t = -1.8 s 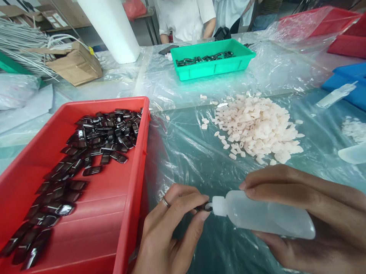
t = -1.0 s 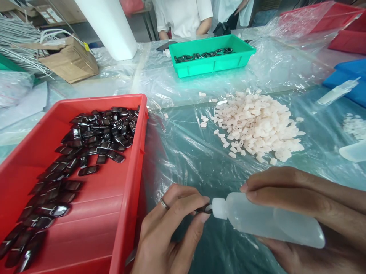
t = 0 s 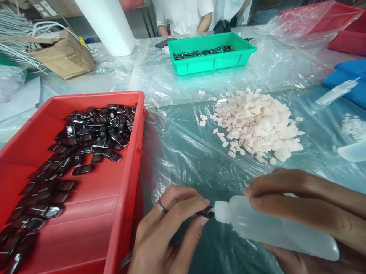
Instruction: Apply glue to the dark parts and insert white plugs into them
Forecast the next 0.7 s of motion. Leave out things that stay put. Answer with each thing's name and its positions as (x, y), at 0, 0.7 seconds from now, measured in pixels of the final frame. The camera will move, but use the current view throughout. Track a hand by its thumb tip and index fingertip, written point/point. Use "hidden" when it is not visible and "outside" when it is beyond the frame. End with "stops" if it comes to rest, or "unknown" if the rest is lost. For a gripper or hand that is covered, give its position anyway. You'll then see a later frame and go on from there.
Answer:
right hand: (270, 221)/(252, 216) (273, 230)/(250, 221)

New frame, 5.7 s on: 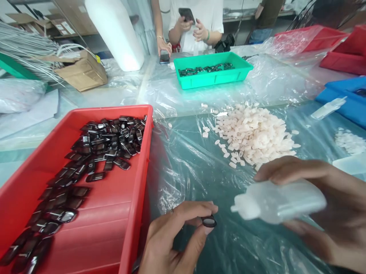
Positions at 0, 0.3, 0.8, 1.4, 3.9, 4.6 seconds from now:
translucent glue bottle: (278, 201) (231, 187) (213, 193) stops
dark plastic shell: (209, 221) (216, 238) (225, 257) outside outside outside
left hand: (202, 225)/(213, 216) (210, 240)/(225, 244) unknown
right hand: (279, 211)/(280, 189) (231, 199)/(228, 177) (257, 168)/(258, 167) outside outside outside

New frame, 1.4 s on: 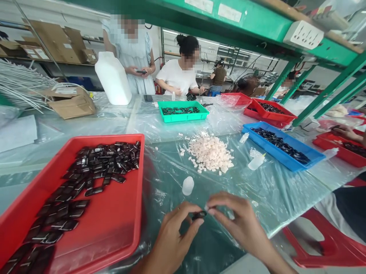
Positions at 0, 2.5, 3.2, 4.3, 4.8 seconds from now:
dark plastic shell: (199, 215) (203, 221) (202, 222) (290, 163) hidden
small white plug: (206, 208) (208, 218) (207, 219) hidden hidden
left hand: (199, 218)/(203, 216) (205, 226)/(209, 221) (202, 225)/(207, 225) unknown
right hand: (209, 204)/(206, 204) (245, 213)/(240, 216) (213, 219)/(208, 219) (297, 157)/(286, 160) (228, 183)/(225, 176)

